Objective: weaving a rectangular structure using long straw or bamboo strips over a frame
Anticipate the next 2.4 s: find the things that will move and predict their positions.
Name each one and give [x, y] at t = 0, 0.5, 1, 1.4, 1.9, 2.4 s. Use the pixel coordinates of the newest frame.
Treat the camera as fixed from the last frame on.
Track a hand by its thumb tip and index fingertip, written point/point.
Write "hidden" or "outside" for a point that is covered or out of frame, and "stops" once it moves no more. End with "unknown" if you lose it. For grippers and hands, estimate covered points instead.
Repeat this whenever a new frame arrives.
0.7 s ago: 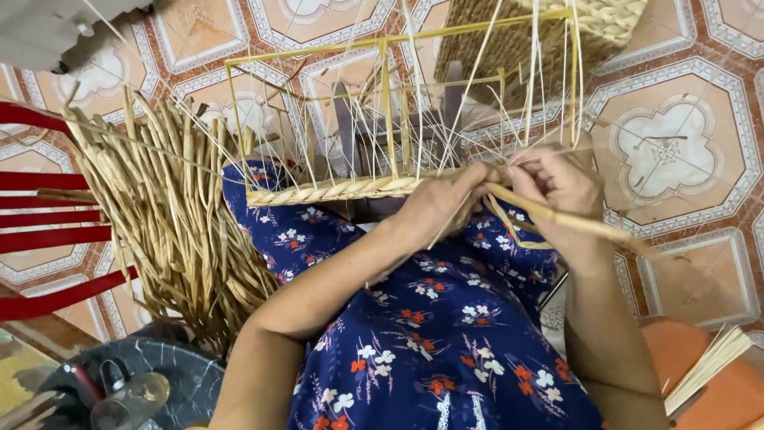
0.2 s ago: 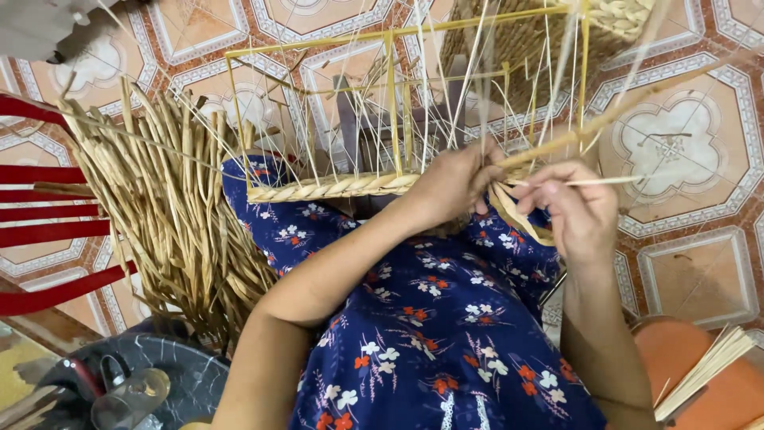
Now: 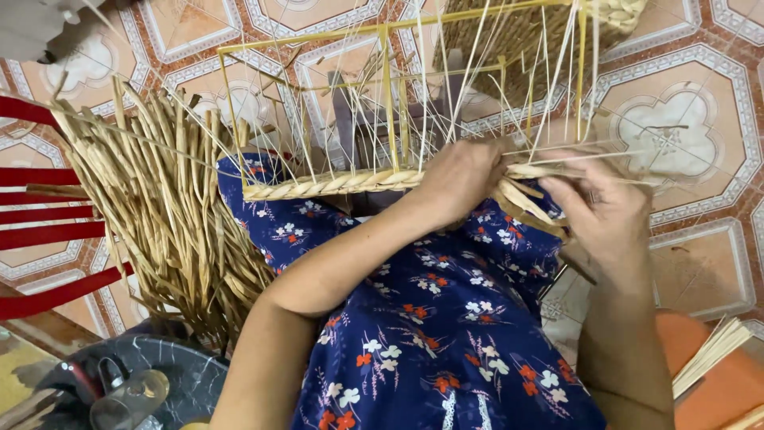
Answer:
long tan straw strand: [567, 171] [541, 167] [540, 167] [538, 209] [533, 212] [536, 217]
flat pale straw strand: [529, 209] [527, 206] [528, 198] [557, 161] [598, 157] [579, 173]
left hand: [503, 162]/[502, 154] [484, 157]/[484, 145] [507, 160]/[506, 156] [518, 172]/[505, 167] [496, 183]/[499, 167] [520, 163]/[515, 161]
right hand: [546, 183]/[551, 158] [570, 173]/[589, 165] [518, 194]/[535, 175] [554, 184]/[562, 166] [536, 157]/[532, 143] [590, 189]/[590, 162]

